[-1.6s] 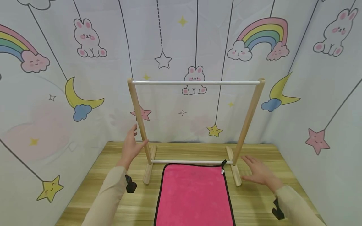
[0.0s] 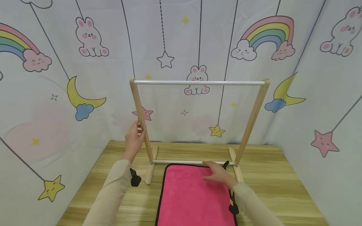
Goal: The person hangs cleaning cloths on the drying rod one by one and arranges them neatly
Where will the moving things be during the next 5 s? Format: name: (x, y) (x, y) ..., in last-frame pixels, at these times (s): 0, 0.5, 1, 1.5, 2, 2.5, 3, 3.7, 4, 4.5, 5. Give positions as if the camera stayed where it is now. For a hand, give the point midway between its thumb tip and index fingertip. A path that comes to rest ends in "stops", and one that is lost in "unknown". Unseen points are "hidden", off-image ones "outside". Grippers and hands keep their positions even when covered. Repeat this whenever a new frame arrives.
pink cleaning cloth with black trim: (196, 196) (196, 196) (194, 197) (194, 198) (194, 198) (194, 197) (194, 197) (196, 189) (197, 176) (194, 161) (197, 149)
right hand: (199, 169) (194, 171) (191, 179) (191, 180) (191, 179) (191, 182) (191, 180) (191, 167) (192, 157) (193, 145) (195, 133)

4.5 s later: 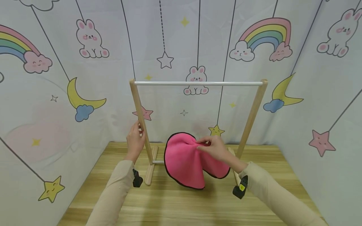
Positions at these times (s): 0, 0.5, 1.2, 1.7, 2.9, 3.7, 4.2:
pink cleaning cloth with black trim: (194, 160) (196, 149) (198, 134) (200, 122) (200, 97) (199, 102) (199, 102)
left hand: (141, 125) (141, 125) (141, 125) (141, 125) (141, 125) (140, 125) (145, 115)
right hand: (193, 145) (194, 133) (197, 116) (198, 101) (198, 70) (196, 81) (196, 81)

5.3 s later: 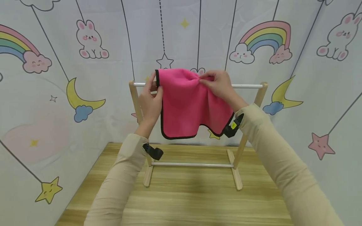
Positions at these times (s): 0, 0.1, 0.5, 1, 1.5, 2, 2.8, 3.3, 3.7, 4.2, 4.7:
pink cleaning cloth with black trim: (192, 102) (191, 97) (188, 102) (185, 104) (193, 98) (188, 105) (195, 101) (196, 101) (197, 101) (197, 102) (203, 101)
left hand: (155, 79) (153, 74) (149, 72) (150, 76) (152, 82) (156, 84) (160, 77) (151, 91) (153, 103) (154, 103) (157, 90)
right hand: (196, 78) (197, 72) (193, 82) (209, 86) (208, 66) (213, 87) (218, 79) (237, 92) (235, 107) (235, 105) (244, 90)

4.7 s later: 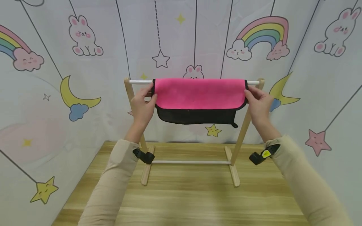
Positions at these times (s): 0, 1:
left hand: (152, 88) (152, 99)
right hand: (241, 88) (239, 95)

